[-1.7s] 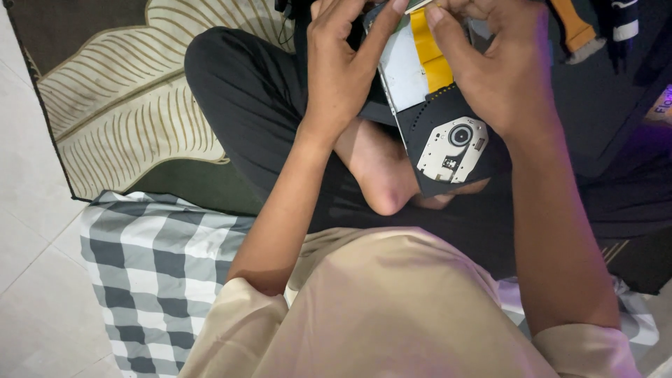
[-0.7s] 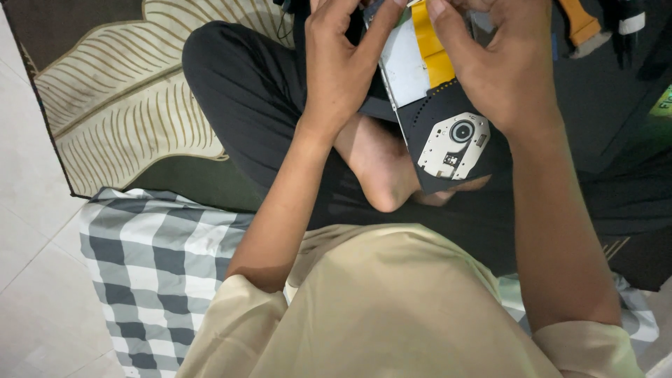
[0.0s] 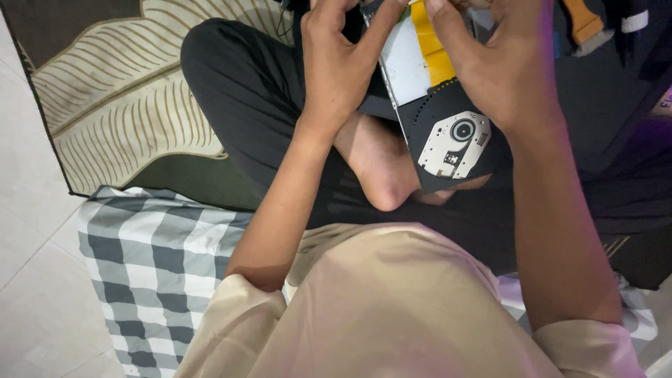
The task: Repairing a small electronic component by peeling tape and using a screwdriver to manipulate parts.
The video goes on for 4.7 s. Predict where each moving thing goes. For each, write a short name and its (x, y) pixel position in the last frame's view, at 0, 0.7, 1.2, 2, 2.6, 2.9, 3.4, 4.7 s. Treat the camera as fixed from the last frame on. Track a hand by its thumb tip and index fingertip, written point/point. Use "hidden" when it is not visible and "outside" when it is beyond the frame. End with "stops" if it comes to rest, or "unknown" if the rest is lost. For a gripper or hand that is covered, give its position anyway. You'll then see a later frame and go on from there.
left hand: (401, 6)/outside (399, 3)/outside (396, 7)/(378, 8) (392, 10)/(384, 3) (389, 8)/(379, 9) (389, 9)/(380, 6) (396, 11)/(379, 10) (396, 13)/(380, 16)
right hand: (437, 4)/outside (441, 11)/outside (442, 4)/outside (442, 7)/(457, 4) (446, 9)/outside (430, 11)/outside (431, 11)/outside (433, 19)/outside

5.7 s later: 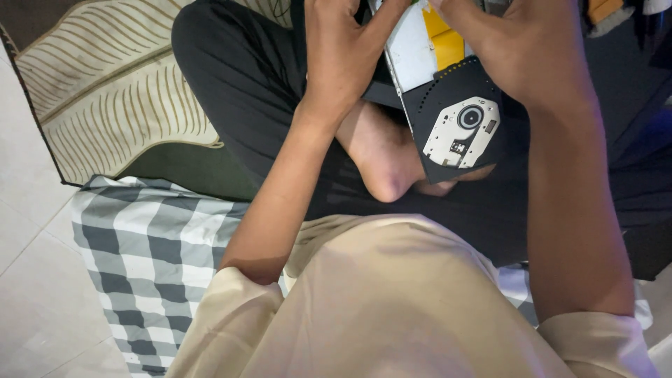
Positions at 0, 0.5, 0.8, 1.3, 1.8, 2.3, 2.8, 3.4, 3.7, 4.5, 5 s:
left hand: outside/(386, 0) outside outside outside outside outside outside outside stops
right hand: (447, 1)/outside (448, 2)/outside outside outside outside outside outside outside outside outside outside

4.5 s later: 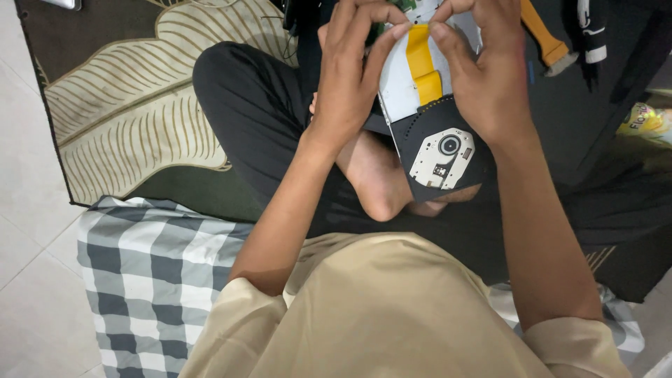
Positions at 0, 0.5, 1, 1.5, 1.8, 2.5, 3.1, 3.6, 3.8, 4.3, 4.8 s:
small green circuit board: (397, 9) (397, 9) (397, 9) (397, 9) (397, 9) (397, 9) (397, 9) (407, 16) (405, 24) hidden hidden
left hand: (406, 34)/(406, 21) (413, 39)/(409, 24) (412, 38)/(407, 20) (412, 35)/(407, 22) (410, 37)/(405, 23) (407, 40)/(401, 23) (410, 42)/(409, 24) (390, 31)/(402, 2) (390, 31)/(397, 12) (383, 39)/(384, 28) (382, 40)/(379, 35)
right hand: (431, 30)/(437, 24) (426, 34)/(433, 18) outside (438, 315)/(430, 290) (403, 342)/(410, 308) (419, 39)/(417, 25) (413, 42)/(417, 26) (418, 41)/(427, 28) (419, 41)/(428, 31) (424, 34)/(436, 18) (425, 40)/(441, 21)

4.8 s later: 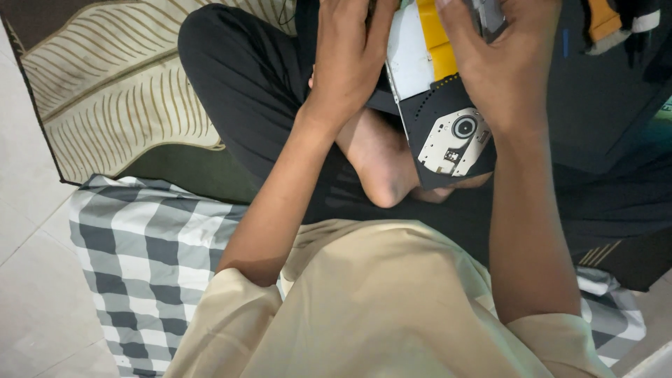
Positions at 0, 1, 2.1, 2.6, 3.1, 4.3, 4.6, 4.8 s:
small green circuit board: hidden hidden hidden (392, 0) (408, 11) (396, 23) stops
left hand: outside (400, 4)/outside (396, 7)/outside (422, 3)/outside outside (384, 5)/(379, 16) stops

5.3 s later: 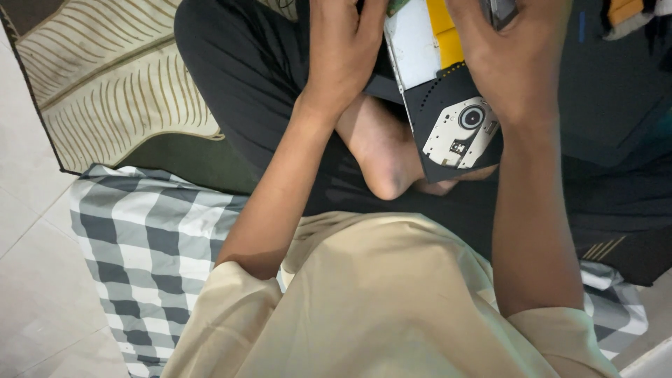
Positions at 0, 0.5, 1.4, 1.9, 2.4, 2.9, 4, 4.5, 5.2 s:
small green circuit board: (397, 5) (397, 6) outside outside outside outside outside outside hidden
left hand: outside outside/(377, 4) outside/(376, 2) outside (392, 5)/outside (406, 8)/outside outside outside outside

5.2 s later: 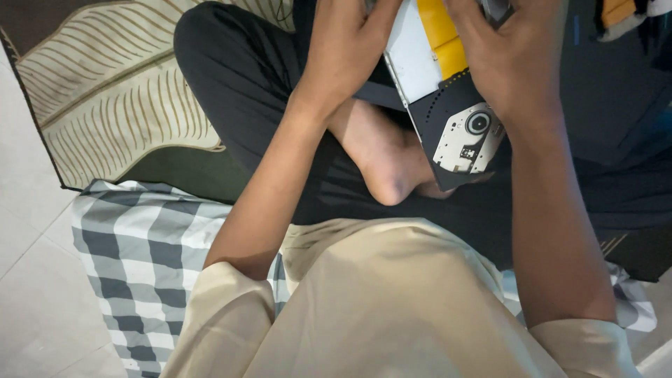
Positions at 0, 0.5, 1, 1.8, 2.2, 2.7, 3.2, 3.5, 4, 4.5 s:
left hand: outside outside outside outside outside/(390, 4) outside/(389, 3) outside (414, 17)/outside (416, 14)/outside (418, 15)/outside
right hand: outside outside outside (442, 3)/outside (437, 4)/outside (437, 2)/outside (442, 1)/outside (438, 0)/outside (427, 4)/(435, 1) (431, 10)/outside

